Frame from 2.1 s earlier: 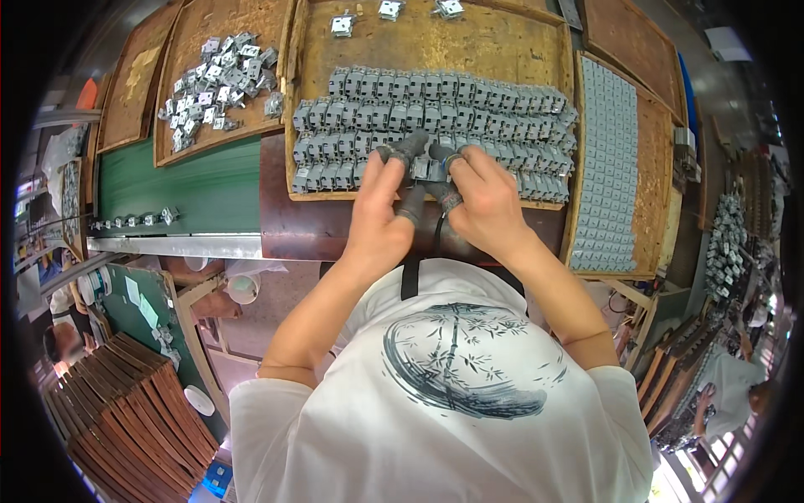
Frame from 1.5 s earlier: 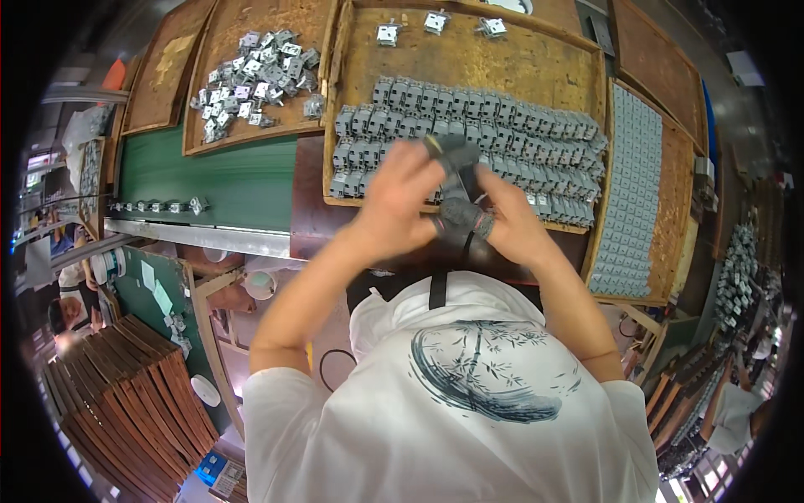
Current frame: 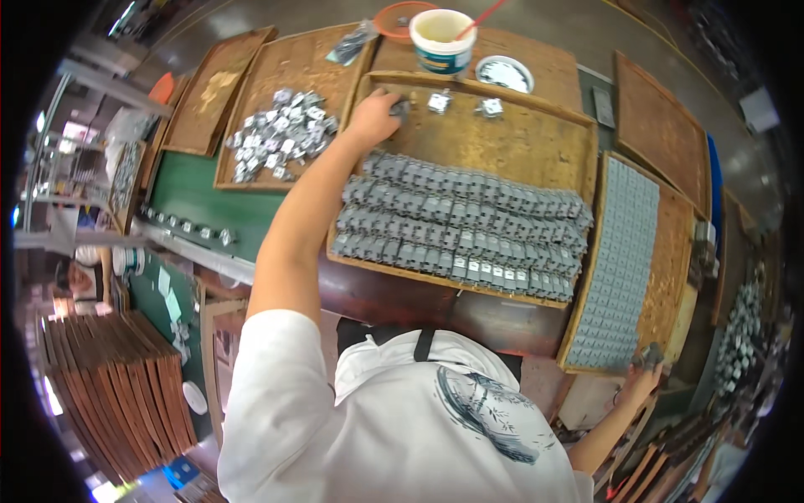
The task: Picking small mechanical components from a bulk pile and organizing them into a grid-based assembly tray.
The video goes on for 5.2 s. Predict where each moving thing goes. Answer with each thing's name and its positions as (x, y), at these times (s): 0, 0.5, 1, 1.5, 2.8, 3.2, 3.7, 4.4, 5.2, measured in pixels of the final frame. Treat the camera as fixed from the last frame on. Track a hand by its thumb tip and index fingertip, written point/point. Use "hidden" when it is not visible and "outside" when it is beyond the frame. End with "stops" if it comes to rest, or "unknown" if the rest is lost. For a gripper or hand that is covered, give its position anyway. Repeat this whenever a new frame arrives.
metal switch mechanism: (398, 108) (423, 219) (420, 277) (447, 270) (354, 156) hidden hidden hidden hidden
metal switch mechanism: (226, 235) (226, 235) (226, 235) (226, 235) (226, 235) (226, 235) (239, 236) (254, 237) (377, 299)
gray plastic cover: (648, 357) (556, 259) (456, 280) (462, 271) hidden hidden hidden hidden hidden
gray plastic cover: hidden hidden hidden hidden hidden (657, 238) (637, 237) (594, 237) (439, 287)
left hand: (389, 113)/(394, 100) (438, 231)/(432, 203) (419, 289)/(426, 257) (433, 297)/(453, 256) (341, 164)/(368, 151) (339, 170)/(358, 145) (279, 214)/(273, 197) (267, 237)/(259, 233) (407, 295)/(411, 260)
right hand: (651, 351)/(655, 344) (556, 261)/(561, 241) (456, 291)/(470, 270) (474, 283)/(477, 271) (530, 289)/(533, 286) (655, 231)/(652, 231) (660, 191)/(663, 193) (593, 234)/(598, 220) (438, 298)/(454, 280)

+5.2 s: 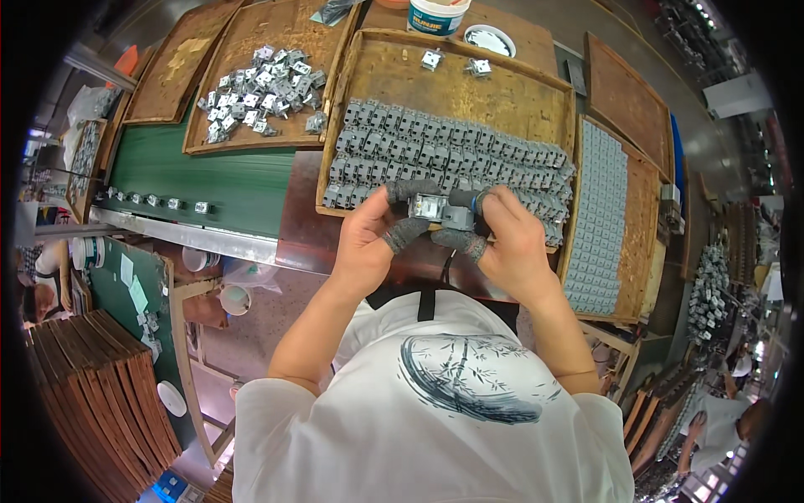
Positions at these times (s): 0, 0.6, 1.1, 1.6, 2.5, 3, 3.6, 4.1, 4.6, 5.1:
metal switch mechanism: (427, 207) (445, 218) (467, 209) (498, 203) (547, 205) (564, 125) (567, 140) stops
metal switch mechanism: (479, 67) (479, 67) (479, 67) (479, 67) (479, 67) (479, 67) (479, 67) (475, 67) (522, 128) (548, 167)
gray plastic cover: (457, 218) (482, 219) (489, 207) (510, 210) (539, 214) hidden hidden hidden hidden hidden
gray plastic cover: hidden hidden hidden hidden hidden hidden (614, 162) (630, 160) (575, 161) (544, 186)
left hand: (425, 227)/(428, 191) (452, 228)/(456, 200) (466, 218)/(475, 188) (480, 233)/(486, 191) (532, 235)/(550, 188) (547, 136)/(549, 118) (545, 134)/(545, 117) (464, 78)/(468, 65) (509, 143)/(511, 129) (523, 184)/(534, 166)
right hand: (457, 229)/(472, 209) (484, 231)/(496, 216) (485, 216)/(501, 208) (507, 212)/(515, 203) (522, 227)/(526, 219) (625, 173)/(618, 171) (617, 161)/(616, 164) (633, 160)/(633, 152) (569, 158)/(571, 144) (543, 200)/(560, 188)

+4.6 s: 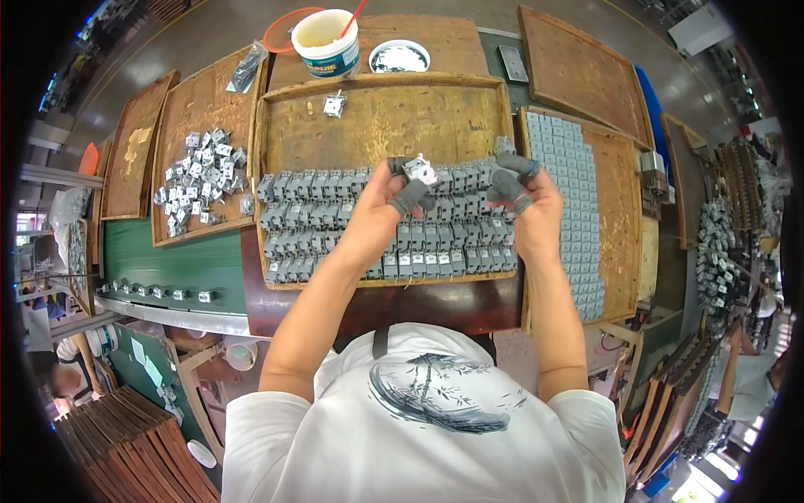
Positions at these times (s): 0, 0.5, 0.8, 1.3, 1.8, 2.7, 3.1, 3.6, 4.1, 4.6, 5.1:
metal switch mechanism: (420, 172) (443, 223) (459, 224) (475, 229) (476, 132) (491, 146) stops
metal switch mechanism: (334, 106) (334, 106) (334, 106) (334, 106) (334, 106) (334, 110) (337, 104) (397, 183) (429, 234) (450, 240) (469, 174)
gray plastic cover: (506, 181) (466, 227) (472, 227) (478, 235) hidden hidden hidden hidden hidden hidden hidden
gray plastic cover: hidden hidden hidden hidden (594, 156) (570, 164) (520, 186) (468, 215) (447, 236) (459, 243) hidden
left hand: (419, 186)/(422, 167) (435, 236)/(445, 212) (449, 251)/(461, 208) (474, 258)/(483, 205) (468, 147)/(473, 125) (330, 122)/(317, 103) (329, 122)/(335, 97) (401, 198)/(398, 169) (414, 252)/(426, 222) (443, 264)/(452, 210) (467, 192)/(483, 154)
right hand: (498, 180)/(499, 161) (468, 242)/(485, 224) (477, 238)/(484, 226) (461, 253)/(480, 241) (595, 148)/(594, 150) (573, 163)/(571, 152) (523, 181)/(521, 169) (458, 223)/(461, 202) (452, 251)/(463, 232) (450, 260)/(459, 234) (528, 185)/(531, 188)

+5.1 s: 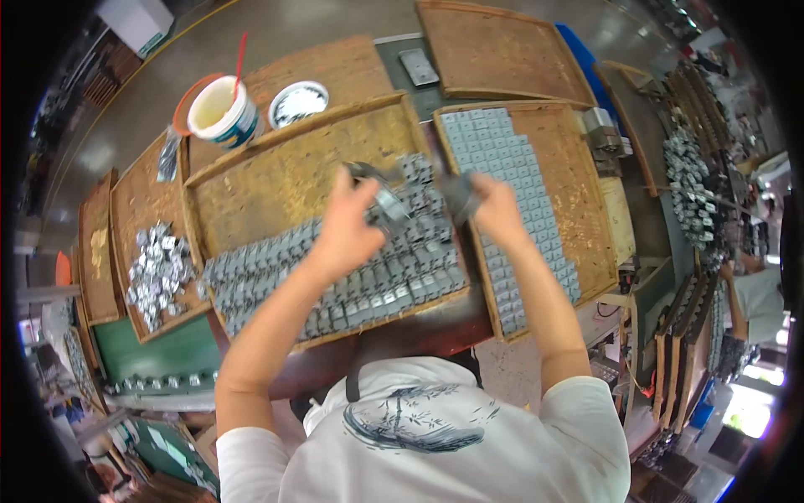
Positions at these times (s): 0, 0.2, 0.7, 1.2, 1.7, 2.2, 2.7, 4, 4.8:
metal switch mechanism: (388, 207) (380, 159) (390, 160) (400, 161) stops
metal switch mechanism: (206, 379) (206, 379) (206, 379) (211, 361) (228, 362) (306, 354) (334, 321) (372, 172) (386, 166)
metal switch mechanism: (195, 380) (195, 380) (195, 380) (195, 380) (195, 380) (195, 380) (195, 380) (195, 380) (218, 369)
gray plastic cover: hidden (538, 137) (542, 129) (502, 180) (332, 322) (337, 327) (356, 305) hidden hidden
left hand: (392, 226)/(397, 182) (377, 172)/(380, 147) (386, 194)/(382, 150) (215, 358)/(208, 356) (245, 351)/(234, 332) (330, 345)/(318, 317) (352, 329)/(336, 288) (372, 185)/(378, 162) (224, 368)/(216, 364)
right hand: (460, 194)/(466, 195) (534, 129)/(536, 132) (537, 130)/(540, 128) (496, 180)/(493, 163) (333, 330)/(331, 306) (353, 330)/(348, 320) (374, 311)/(372, 301) (525, 139)/(530, 142) (536, 145)/(528, 132)

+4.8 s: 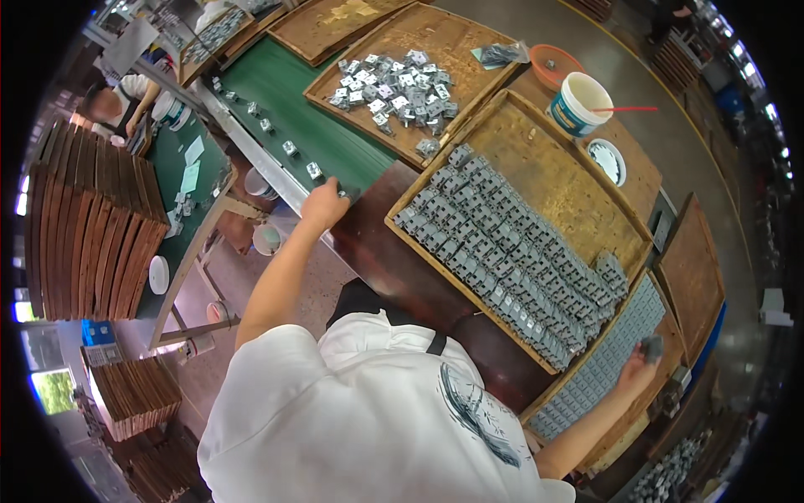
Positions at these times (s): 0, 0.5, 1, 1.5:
metal switch mechanism: (342, 192) (501, 237) (542, 296) (554, 321)
gray plastic cover: (649, 348) (545, 292) (533, 297) (546, 325)
left hand: (340, 197)/(334, 186) (483, 247)/(500, 218) (510, 298)/(540, 273) (522, 328)/(565, 300)
right hand: (654, 347)/(657, 337) (542, 298)/(554, 279) (538, 316)/(549, 304) (525, 325)/(538, 322)

